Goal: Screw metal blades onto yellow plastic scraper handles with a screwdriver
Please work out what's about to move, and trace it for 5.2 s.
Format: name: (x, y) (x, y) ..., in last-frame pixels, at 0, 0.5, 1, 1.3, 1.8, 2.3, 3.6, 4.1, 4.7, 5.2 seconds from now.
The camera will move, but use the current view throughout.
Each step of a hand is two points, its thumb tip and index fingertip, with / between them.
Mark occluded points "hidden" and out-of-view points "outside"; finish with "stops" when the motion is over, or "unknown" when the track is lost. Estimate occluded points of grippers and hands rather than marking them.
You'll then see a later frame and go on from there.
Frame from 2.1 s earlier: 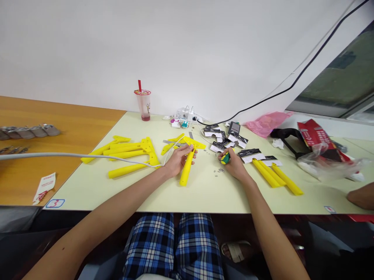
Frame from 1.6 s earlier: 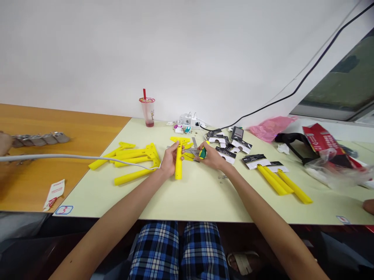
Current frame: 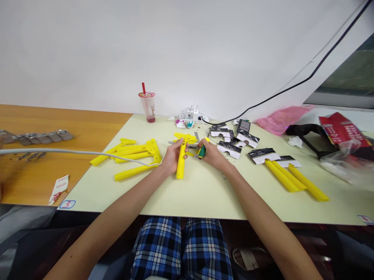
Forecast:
yellow plastic scraper handle: (181, 159) (181, 160) (181, 160) (181, 161) (182, 160) (184, 163) (183, 164) (182, 163) (183, 165) (187, 168)
green and yellow screwdriver: hidden (203, 154) (206, 152) (204, 152) (217, 140) (216, 144) (217, 142) (213, 142) (215, 142) (217, 143)
yellow plastic clamp plate: hidden hidden hidden hidden (204, 140) (198, 141) (197, 143) (196, 142) (198, 146) (197, 142)
left hand: (186, 137)/(185, 142) (186, 137)/(185, 142) (186, 137)/(185, 142) (186, 138)/(185, 142) (187, 139)/(186, 143) (195, 142)/(190, 146) (195, 147)/(190, 147) (193, 146)/(188, 146) (197, 144)/(192, 148) (202, 148)/(199, 151)

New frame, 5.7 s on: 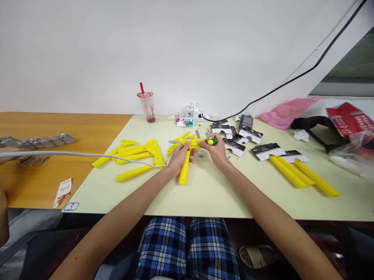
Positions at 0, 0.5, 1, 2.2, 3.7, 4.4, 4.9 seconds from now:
yellow plastic scraper handle: (185, 165) (188, 166) (188, 167) (187, 249) (188, 171) (186, 169) (186, 168)
green and yellow screwdriver: (212, 142) (209, 142) (215, 140) (223, 134) (212, 138) stops
yellow plastic clamp plate: (195, 142) (192, 144) (194, 144) (189, 226) (199, 152) (197, 149) (196, 148)
left hand: (192, 140)/(194, 145) (195, 141)/(195, 145) (196, 144)/(196, 147) (183, 240)/(187, 255) (204, 151)/(200, 157) (200, 147)/(197, 153) (198, 146)/(197, 151)
right hand: (198, 141)/(210, 140) (195, 144)/(207, 142) (204, 134)/(211, 138) (208, 135)/(217, 133) (197, 147)/(207, 141) (197, 144)/(207, 142) (197, 143)/(206, 142)

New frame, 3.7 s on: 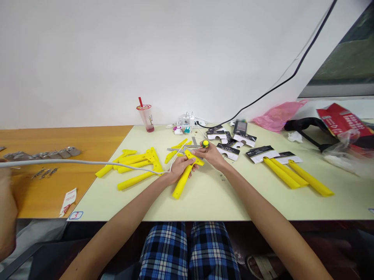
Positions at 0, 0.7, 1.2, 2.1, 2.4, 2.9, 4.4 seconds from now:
green and yellow screwdriver: (206, 145) (205, 145) (205, 145) (206, 145) (206, 146) (206, 146) (231, 152)
left hand: (199, 157)/(196, 163) (195, 153)/(193, 159) (193, 152)/(192, 158) (194, 155)/(191, 158) stops
right hand: (191, 153)/(201, 147) (191, 150)/(201, 148) (191, 150)/(201, 148) (192, 150)/(202, 147) (191, 151)/(202, 148) (192, 150)/(202, 148) (224, 142)/(230, 143)

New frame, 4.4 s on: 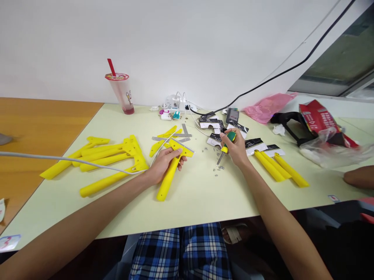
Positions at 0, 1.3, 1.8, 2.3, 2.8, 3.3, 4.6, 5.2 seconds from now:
green and yellow screwdriver: (227, 145) hidden hidden outside (239, 139) (235, 143) (214, 139) (219, 137)

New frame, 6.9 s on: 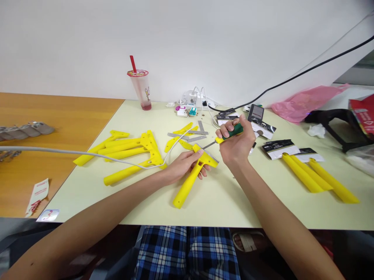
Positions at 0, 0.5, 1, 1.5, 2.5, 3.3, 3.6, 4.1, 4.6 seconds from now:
yellow plastic scraper handle: (191, 180) (191, 180) (189, 179) (189, 178) (187, 180) (187, 177) (188, 179) (194, 175) (194, 173)
green and yellow screwdriver: (225, 136) (226, 136) (232, 135) (221, 141) (216, 146) (217, 146) (263, 121) (273, 137) (273, 137)
yellow plastic clamp plate: (206, 158) (207, 157) (206, 157) (205, 156) (204, 159) (204, 157) (200, 153) (197, 148) (196, 147)
metal scraper blade: (209, 155) (209, 154) (208, 153) (207, 151) (207, 154) (207, 153) (202, 149) (198, 144) (197, 143)
left hand: (206, 148)/(207, 162) (204, 149)/(204, 161) (202, 148)/(205, 161) (199, 147)/(205, 159) (199, 150)/(204, 160) (200, 148)/(203, 160) (197, 148)/(200, 159) (191, 146)/(200, 151) (193, 146)/(200, 149)
right hand: (248, 107)/(238, 128) (250, 106)/(239, 129) (250, 106)/(248, 127) (200, 139)/(204, 142) (199, 149)/(201, 152) (199, 146)/(201, 151) (251, 114)/(255, 113) (271, 131)/(280, 127) (269, 131)/(278, 129)

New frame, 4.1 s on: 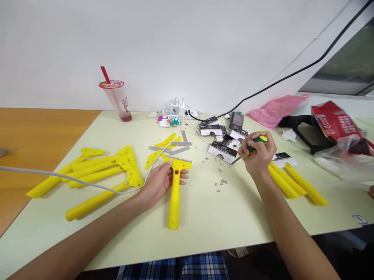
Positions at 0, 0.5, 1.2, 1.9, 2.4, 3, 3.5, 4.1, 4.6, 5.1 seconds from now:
yellow plastic scraper handle: (175, 194) (176, 192) (175, 190) (175, 192) (169, 194) (166, 196) (167, 194) (168, 196) (170, 195) (172, 194)
green and yellow screwdriver: (250, 149) (250, 150) (231, 145) (204, 149) (205, 150) (214, 150) (196, 161) stops
left hand: (173, 161)/(182, 166) (174, 162)/(182, 164) (176, 163)/(182, 164) (177, 163)/(182, 166) (183, 166)/(183, 168) (183, 167)/(182, 171) (183, 166)/(182, 168) (172, 155)/(182, 166) (170, 157)/(182, 164) (170, 157)/(181, 166)
right hand: (248, 143)/(255, 139) (246, 143)/(253, 141) (238, 134)/(247, 133) (205, 138)/(214, 137) (207, 140)/(216, 139) (218, 133)/(226, 135) (177, 161)/(176, 159) (175, 169)/(178, 166) (173, 168)/(180, 168) (173, 164)/(184, 161)

